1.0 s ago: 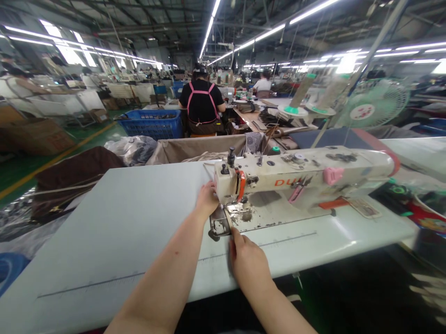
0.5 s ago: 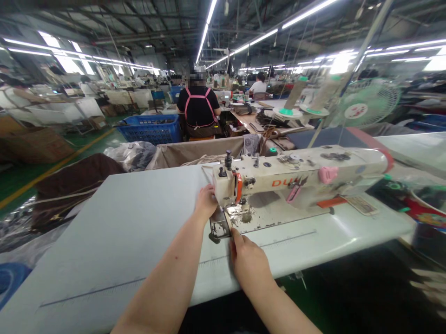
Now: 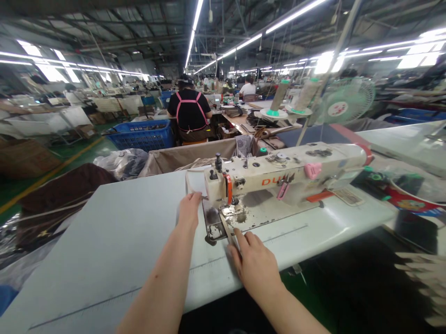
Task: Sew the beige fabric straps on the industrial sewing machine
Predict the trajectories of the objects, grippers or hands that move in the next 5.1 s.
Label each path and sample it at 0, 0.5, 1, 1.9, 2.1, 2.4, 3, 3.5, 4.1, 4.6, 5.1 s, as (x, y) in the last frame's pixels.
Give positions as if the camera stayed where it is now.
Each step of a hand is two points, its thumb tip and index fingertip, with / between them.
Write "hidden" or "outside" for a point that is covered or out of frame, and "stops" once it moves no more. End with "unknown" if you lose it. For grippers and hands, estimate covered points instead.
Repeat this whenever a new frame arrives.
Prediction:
beige fabric strap: (188, 180) (178, 195) (162, 210) (162, 214) (163, 213) (156, 209) (54, 204) (75, 204) (75, 204) (75, 204) hidden
beige fabric strap: (229, 236) (227, 257) (227, 257) (227, 257) (227, 257) (218, 233) (221, 229) (225, 233) (234, 250) (242, 263) (239, 265)
pink thread snips: (284, 189) (282, 188) (265, 228) (194, 247) (201, 242) (232, 240) hidden hidden (241, 242) (275, 229) (273, 222)
left hand: (198, 193)/(201, 197) (182, 219)/(181, 222) (166, 245)/(166, 246) (168, 257)/(169, 257) (159, 257)/(164, 259) (109, 245)/(117, 242) (73, 238)/(81, 242) (187, 239)/(193, 234) (220, 237)/(226, 223) (222, 237)/(223, 223) (226, 239)/(225, 221)
right hand: (234, 243)/(235, 230) (278, 195)/(282, 193) (261, 221)/(262, 225) (188, 239)/(198, 255) (192, 246)/(207, 256) (226, 242)/(227, 238) (234, 243)/(228, 228) (236, 248)/(228, 232) (245, 248)/(239, 238) (265, 219)/(261, 220) (266, 219)/(266, 226)

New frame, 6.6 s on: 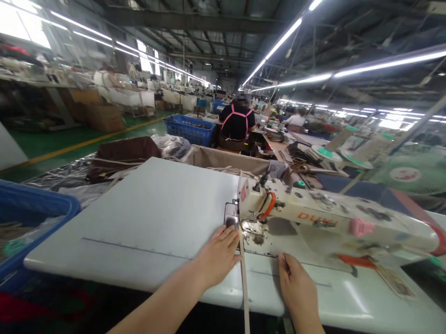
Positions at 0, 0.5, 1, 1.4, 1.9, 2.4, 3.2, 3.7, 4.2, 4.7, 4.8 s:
beige fabric strap: (244, 269) (242, 253) (240, 236) (240, 231) (238, 223) (237, 222) (233, 220) (231, 219) (225, 199) (226, 203) (226, 204)
left hand: (242, 255)/(241, 235) (242, 259)/(242, 235) (236, 252)/(241, 237) (231, 249)/(239, 239) (231, 241)/(238, 233) (228, 236)/(239, 230) (231, 218)/(238, 217) (232, 220)/(234, 219) (230, 223)/(233, 225) (230, 230)/(232, 231) (231, 233)/(233, 233)

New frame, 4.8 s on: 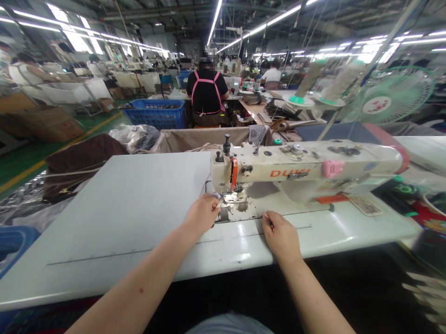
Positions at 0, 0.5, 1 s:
beige fabric strap: (206, 183) (196, 195) (185, 209)
left hand: (217, 208)/(218, 208) (222, 212)/(222, 212) (223, 234)/(224, 213)

